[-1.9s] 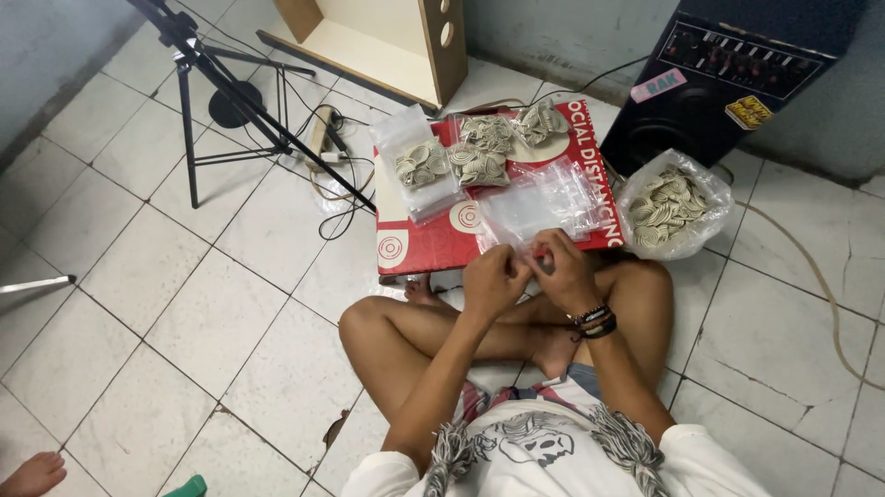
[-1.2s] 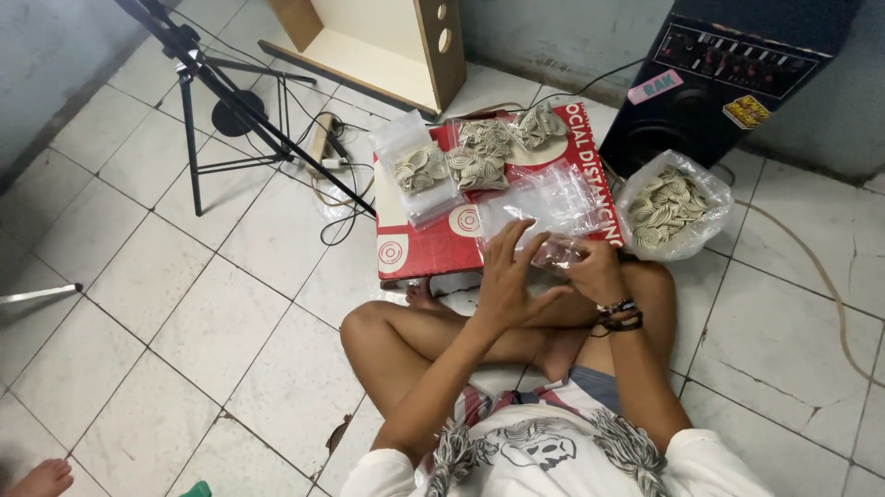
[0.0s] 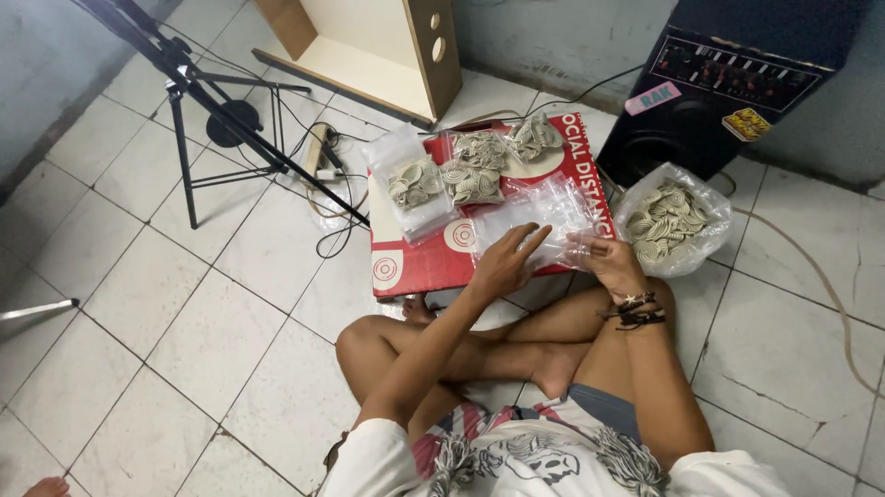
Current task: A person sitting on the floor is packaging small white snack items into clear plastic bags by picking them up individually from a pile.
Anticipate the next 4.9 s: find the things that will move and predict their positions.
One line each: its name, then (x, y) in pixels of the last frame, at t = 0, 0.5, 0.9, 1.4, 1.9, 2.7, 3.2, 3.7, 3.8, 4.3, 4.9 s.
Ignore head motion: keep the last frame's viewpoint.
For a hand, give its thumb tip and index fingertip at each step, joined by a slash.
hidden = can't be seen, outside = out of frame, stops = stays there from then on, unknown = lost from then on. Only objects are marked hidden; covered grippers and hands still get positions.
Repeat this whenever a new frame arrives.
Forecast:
left hand: (531, 263)/(549, 225) (542, 265)/(548, 219) (540, 262)/(531, 211) (540, 262)/(526, 213) stops
right hand: (563, 257)/(571, 236) (556, 261)/(560, 241) (658, 232)/(657, 226) (641, 244)/(644, 244) (640, 249)/(643, 245) (637, 249)/(638, 247) (649, 248)/(658, 233) (649, 251)/(653, 240) (654, 249)/(657, 237) (656, 241)/(667, 226) (654, 243)/(665, 225)

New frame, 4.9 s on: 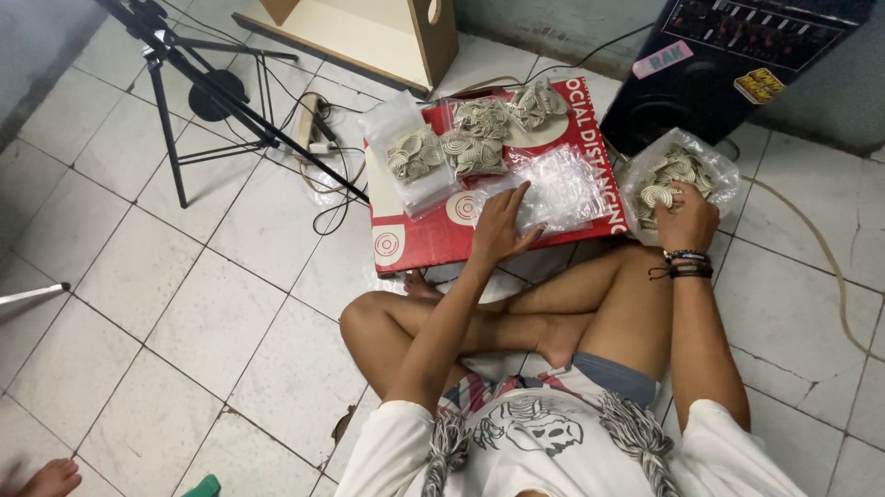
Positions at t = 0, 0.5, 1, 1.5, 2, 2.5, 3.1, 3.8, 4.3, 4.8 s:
ridged white cracker: (655, 196) (653, 202) (648, 209) (656, 201) (662, 195) (557, 207) (551, 212) hidden hidden hidden
right hand: (659, 205)/(671, 186) (656, 208)/(665, 190) (653, 214)/(656, 196) (655, 205)/(662, 191) (670, 197)/(681, 181) (568, 206)/(571, 194) (551, 205)/(548, 202) (567, 210)/(571, 209) (636, 223)/(638, 207) (641, 216)/(647, 202)

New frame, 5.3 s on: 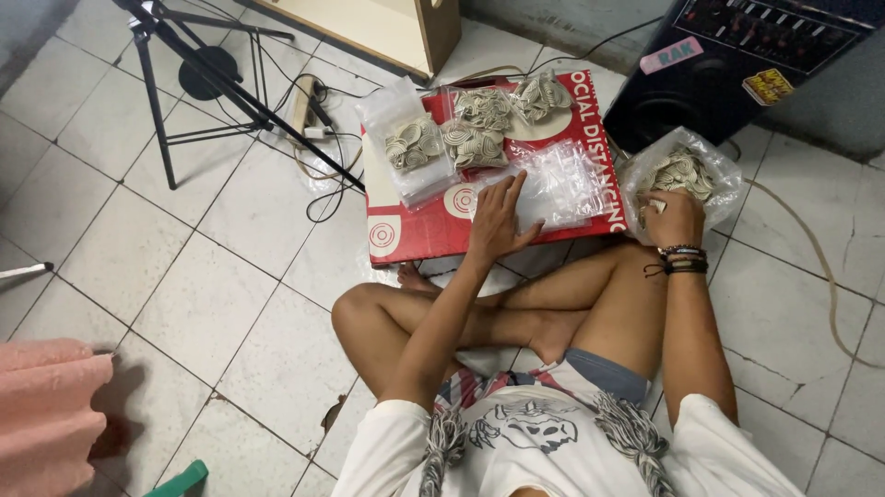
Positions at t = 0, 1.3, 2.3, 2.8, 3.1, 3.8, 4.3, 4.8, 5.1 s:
ridged white cracker: (655, 206) (658, 190) (564, 197) (555, 207) hidden hidden hidden hidden hidden
right hand: (655, 208)/(648, 196) (653, 201)/(665, 192) (571, 198)/(567, 185) (562, 212)/(555, 198) (630, 195)/(634, 185) (639, 218)/(643, 218) (646, 215)/(641, 210) (640, 219)/(641, 204) (641, 216)/(644, 190)

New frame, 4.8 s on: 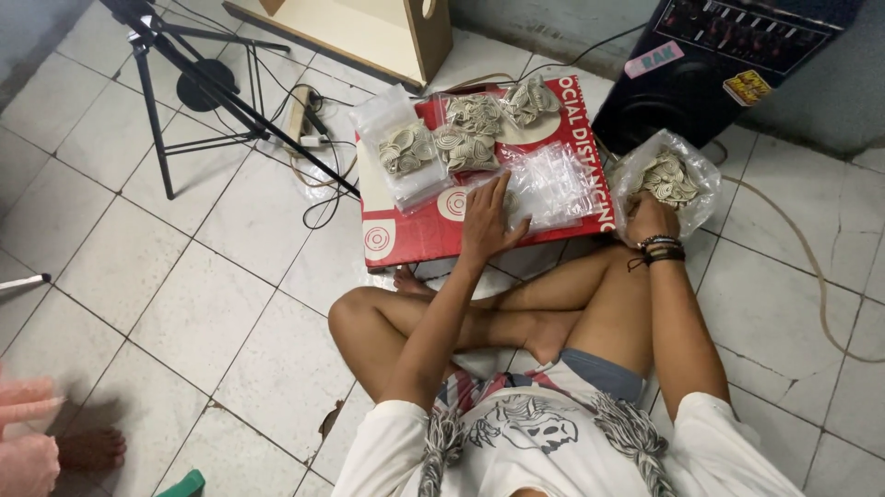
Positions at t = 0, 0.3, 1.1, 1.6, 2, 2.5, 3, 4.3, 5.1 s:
ridged white cracker: hidden hidden hidden hidden hidden (636, 199) (640, 180) (581, 174) (561, 196)
right hand: (631, 218)/(632, 204) (633, 215)/(635, 190) (624, 211)/(623, 200) (622, 212)/(627, 198) (623, 213)/(627, 216) (638, 200)/(649, 198) (636, 185)/(649, 182) (579, 187)/(596, 171) (566, 187)/(562, 171)

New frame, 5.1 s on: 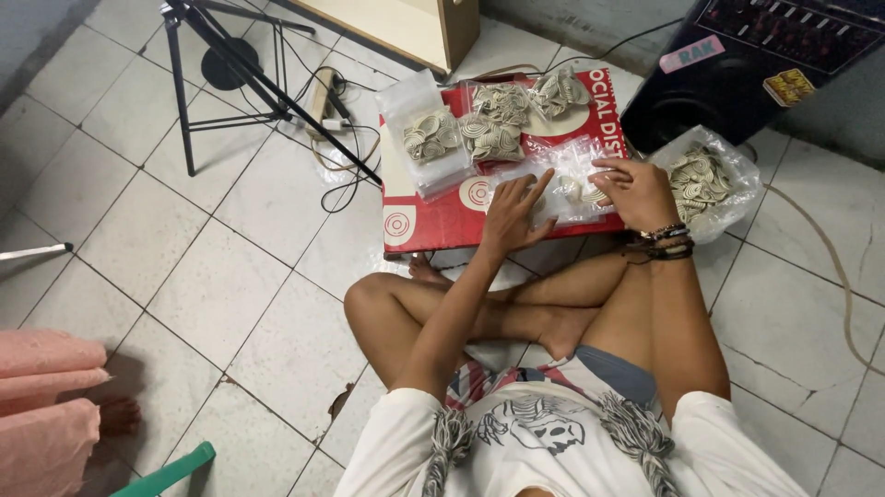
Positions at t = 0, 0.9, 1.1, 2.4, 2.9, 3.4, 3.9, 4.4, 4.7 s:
ridged white cracker: (592, 191) (558, 194) (553, 199) (548, 210) hidden hidden hidden hidden hidden
right hand: (598, 182)/(594, 164) (570, 174)/(586, 168) (558, 177)/(576, 171) (561, 203)/(554, 171) (645, 173)/(662, 157) (656, 234)/(660, 207) (661, 226)/(657, 203) (653, 208)/(659, 200) (665, 199)/(670, 197)

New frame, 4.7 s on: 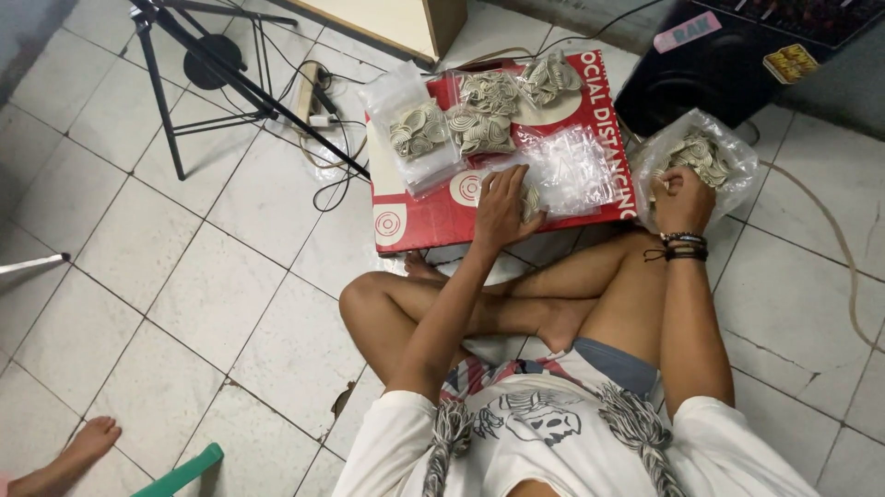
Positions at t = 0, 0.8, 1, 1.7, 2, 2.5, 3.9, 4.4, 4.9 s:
ridged white cracker: (665, 181) (586, 161) (567, 170) (546, 183) (540, 185) (533, 193) hidden hidden hidden
right hand: (657, 184)/(662, 181) (600, 160)/(609, 151) (579, 170)/(583, 150) (567, 183)/(559, 171) (556, 195)/(549, 183) (543, 198)/(540, 191) (552, 195)/(544, 187) (557, 188)/(547, 180) (557, 182)/(562, 181)

